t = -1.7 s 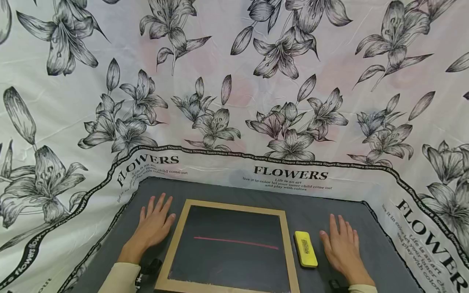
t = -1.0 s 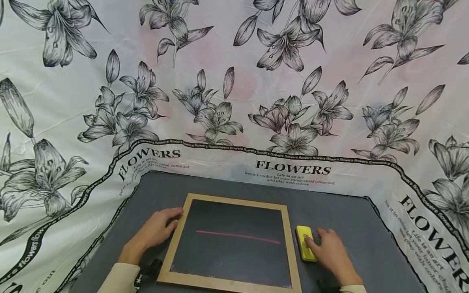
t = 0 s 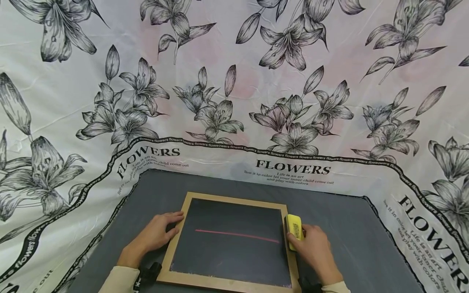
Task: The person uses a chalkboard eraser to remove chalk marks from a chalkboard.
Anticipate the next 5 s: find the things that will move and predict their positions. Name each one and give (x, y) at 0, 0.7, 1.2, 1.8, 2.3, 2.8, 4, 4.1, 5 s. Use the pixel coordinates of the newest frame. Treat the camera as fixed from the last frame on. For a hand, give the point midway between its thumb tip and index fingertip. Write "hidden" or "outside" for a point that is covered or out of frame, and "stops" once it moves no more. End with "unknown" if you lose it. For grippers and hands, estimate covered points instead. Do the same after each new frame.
yellow chalkboard eraser: (295, 233) (278, 238) (277, 237) (269, 235) (259, 234) (250, 234) (229, 231) (228, 231) (214, 230)
right hand: (296, 231) (281, 235) (281, 235) (272, 235) (262, 233) (253, 232) (232, 230) (230, 230) (217, 230)

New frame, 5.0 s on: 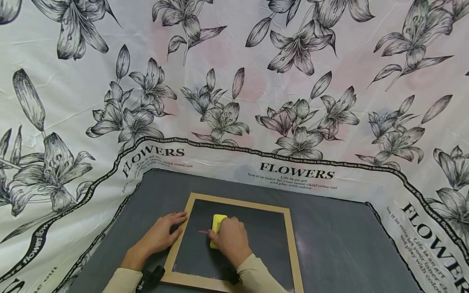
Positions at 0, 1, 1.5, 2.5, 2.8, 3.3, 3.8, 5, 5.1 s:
yellow chalkboard eraser: (218, 232) (205, 231) (202, 231) (216, 233) (219, 233) (221, 234) (225, 235) (239, 237) (240, 238)
right hand: (220, 231) (207, 229) (204, 228) (219, 231) (222, 231) (225, 232) (228, 232) (242, 232) (244, 232)

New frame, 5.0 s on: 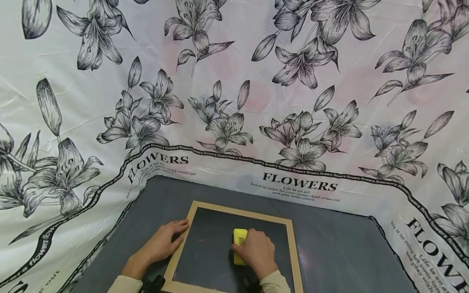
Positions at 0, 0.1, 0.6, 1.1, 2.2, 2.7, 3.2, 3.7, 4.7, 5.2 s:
yellow chalkboard eraser: (240, 247) (242, 247) (251, 248) (260, 250) (274, 253) (279, 254) (282, 255) (284, 255) (281, 256) (275, 254)
right hand: (244, 241) (246, 241) (255, 243) (263, 245) (277, 250) (282, 250) (285, 251) (287, 252) (284, 252) (278, 250)

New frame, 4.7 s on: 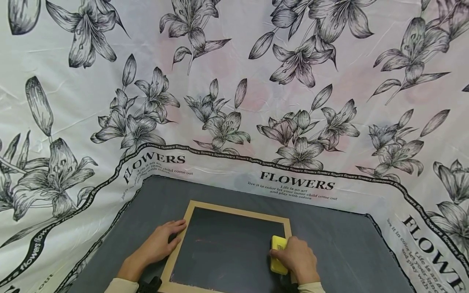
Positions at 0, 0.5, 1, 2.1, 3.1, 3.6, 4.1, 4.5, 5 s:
yellow chalkboard eraser: (279, 255) (273, 254) (269, 253) (257, 252) (250, 251) (246, 250) (242, 250) (240, 249) (238, 249)
right hand: (282, 251) (276, 249) (271, 249) (260, 247) (254, 245) (250, 244) (245, 243) (243, 243) (241, 243)

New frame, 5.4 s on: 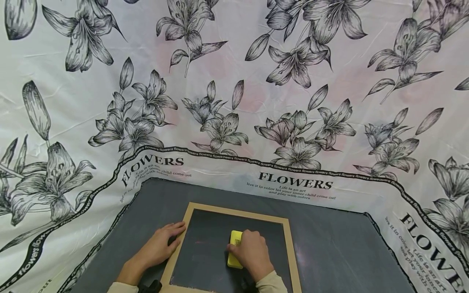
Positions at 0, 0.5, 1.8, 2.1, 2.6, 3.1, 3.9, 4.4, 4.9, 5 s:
yellow chalkboard eraser: (235, 249) (233, 248) (225, 247) (223, 247) (220, 246) (217, 245) (214, 245) (212, 245) stops
right hand: (239, 244) (235, 243) (227, 241) (225, 241) (223, 241) (220, 240) (216, 240) (214, 239) (211, 239) (211, 238)

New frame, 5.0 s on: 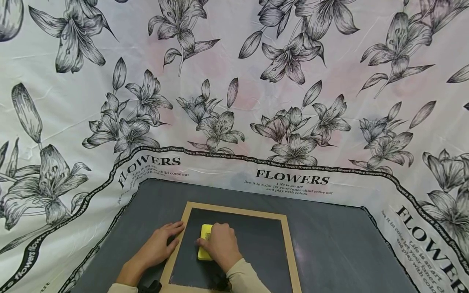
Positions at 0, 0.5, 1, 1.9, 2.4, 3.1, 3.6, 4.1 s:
yellow chalkboard eraser: (207, 243) (204, 242) (203, 242) (209, 243) (215, 244) (224, 245) (231, 246) (237, 247)
right hand: (209, 237) (206, 237) (205, 237) (212, 239) (217, 239) (227, 240) (235, 241) (240, 241)

